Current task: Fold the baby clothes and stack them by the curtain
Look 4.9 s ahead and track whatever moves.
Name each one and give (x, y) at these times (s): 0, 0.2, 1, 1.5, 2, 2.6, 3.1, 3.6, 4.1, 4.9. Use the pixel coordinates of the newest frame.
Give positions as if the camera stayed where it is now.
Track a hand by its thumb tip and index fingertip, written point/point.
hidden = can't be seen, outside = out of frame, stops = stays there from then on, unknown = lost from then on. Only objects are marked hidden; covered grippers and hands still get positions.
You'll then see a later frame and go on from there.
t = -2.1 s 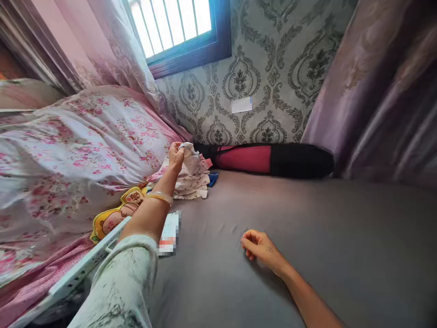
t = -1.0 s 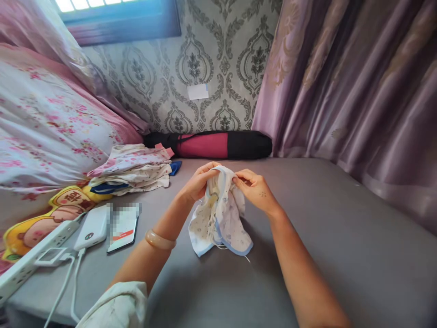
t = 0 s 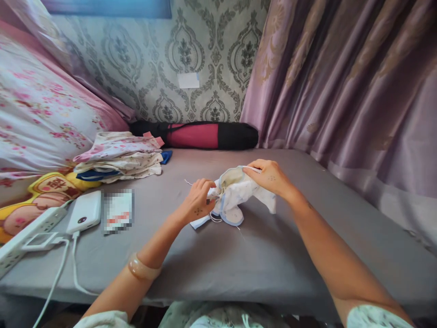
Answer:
white baby shirt with blue trim: (232, 193) (232, 194) (232, 187) (241, 175) (241, 177) (238, 175) (233, 223) (230, 219) (229, 203) (229, 194)
left hand: (213, 199)/(217, 190) (210, 194)/(213, 191) (212, 155)/(209, 153) (213, 146)/(211, 145) (214, 143)/(211, 145) (204, 146)/(206, 146) (206, 168)/(202, 174) (211, 181)/(210, 184) (215, 171)/(212, 173) (199, 170)/(195, 175)
right hand: (245, 168)/(244, 172) (248, 168)/(245, 171) (274, 162)/(269, 162) (278, 153)/(271, 154) (271, 146)/(266, 147) (268, 151)/(264, 152) (257, 172)/(256, 176) (245, 185)/(246, 190) (242, 174)/(243, 177) (259, 172)/(260, 177)

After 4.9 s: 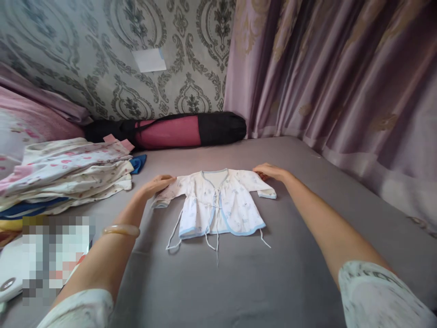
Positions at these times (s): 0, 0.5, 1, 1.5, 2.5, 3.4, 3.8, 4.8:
right hand: (251, 170)/(251, 176) (254, 176)/(256, 175) (265, 178)/(268, 178) (274, 179)/(270, 171) (225, 212)/(225, 210) (228, 206)/(226, 205) (223, 207)/(224, 208) (259, 211)/(263, 220)

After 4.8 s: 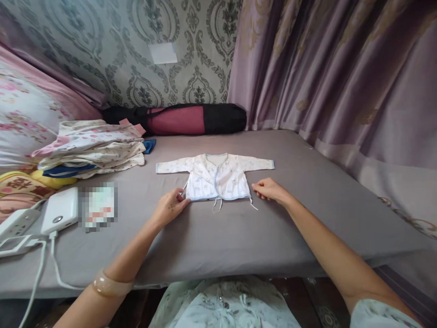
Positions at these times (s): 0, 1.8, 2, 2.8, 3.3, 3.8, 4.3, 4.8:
left hand: (189, 200)/(185, 193) (187, 200)/(194, 201) (187, 201)/(196, 201) (205, 177)/(209, 180) (215, 176)/(219, 171) (207, 171)/(214, 167) (224, 184)/(221, 172) (224, 193)/(218, 171)
right hand: (252, 185)/(255, 191) (213, 164)/(215, 166) (216, 168)/(215, 168) (217, 165)/(220, 167) (218, 165)/(219, 162) (214, 171)/(213, 168) (226, 161)/(226, 158) (223, 161)/(225, 155)

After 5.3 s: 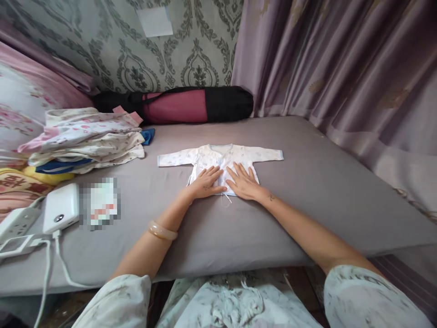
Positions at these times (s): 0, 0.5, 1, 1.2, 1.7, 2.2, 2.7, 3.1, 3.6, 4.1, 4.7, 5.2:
left hand: (227, 189)/(223, 171) (227, 188)/(224, 173) (227, 185)/(224, 174) (226, 185)/(219, 170) (227, 185)/(218, 170) (224, 179)/(217, 165) (225, 184)/(220, 172) (199, 168)/(200, 161) (183, 176)/(183, 179) (187, 193)/(181, 193) (179, 180)/(175, 180) (163, 167)/(158, 173)
right hand: (227, 181)/(227, 168) (232, 207)/(225, 192) (223, 155)/(220, 160) (214, 147)/(214, 151) (210, 147)/(210, 147) (224, 145)/(224, 140) (226, 148)/(228, 145) (235, 173)/(235, 162) (228, 182)/(227, 169) (218, 192)/(217, 177) (219, 192)/(217, 177) unknown

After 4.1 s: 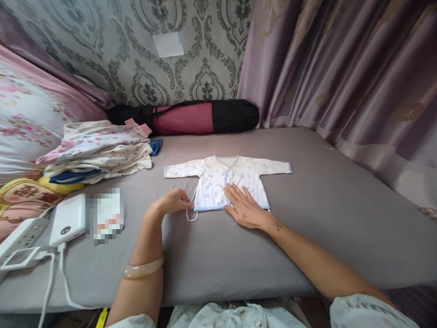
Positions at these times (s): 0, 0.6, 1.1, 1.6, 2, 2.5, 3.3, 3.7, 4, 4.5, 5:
left hand: (192, 207)/(186, 206) (185, 193)/(181, 193) (170, 180)/(164, 185) (186, 168)/(183, 170) (231, 179)/(231, 174) (245, 206)/(239, 180) (255, 171)/(254, 165) (259, 177)/(253, 161) (260, 178)/(254, 162) (238, 172)/(237, 158) (214, 175)/(213, 167)

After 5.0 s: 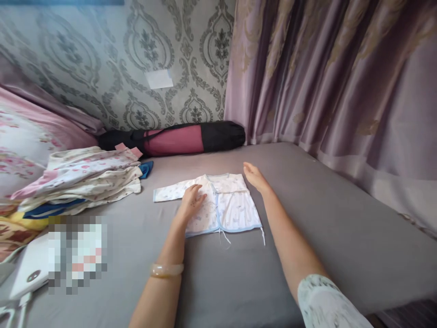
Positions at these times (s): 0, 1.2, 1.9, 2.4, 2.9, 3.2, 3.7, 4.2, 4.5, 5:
left hand: (204, 194)/(203, 187) (187, 187)/(190, 184) (187, 187)/(189, 184) (186, 187)/(187, 184) (185, 187)/(186, 184) (180, 187)/(182, 185) (168, 189)/(169, 187) (159, 194)/(152, 195) (160, 192)/(156, 195) (154, 187)/(154, 187)
right hand: (242, 168)/(239, 163) (214, 190)/(214, 186) (218, 193)/(214, 186) (221, 180)/(220, 181) (218, 184)/(217, 180) (224, 182)/(231, 173) (217, 180)/(226, 173) (211, 176)/(213, 177) (204, 172)/(208, 175) (206, 175)/(208, 173)

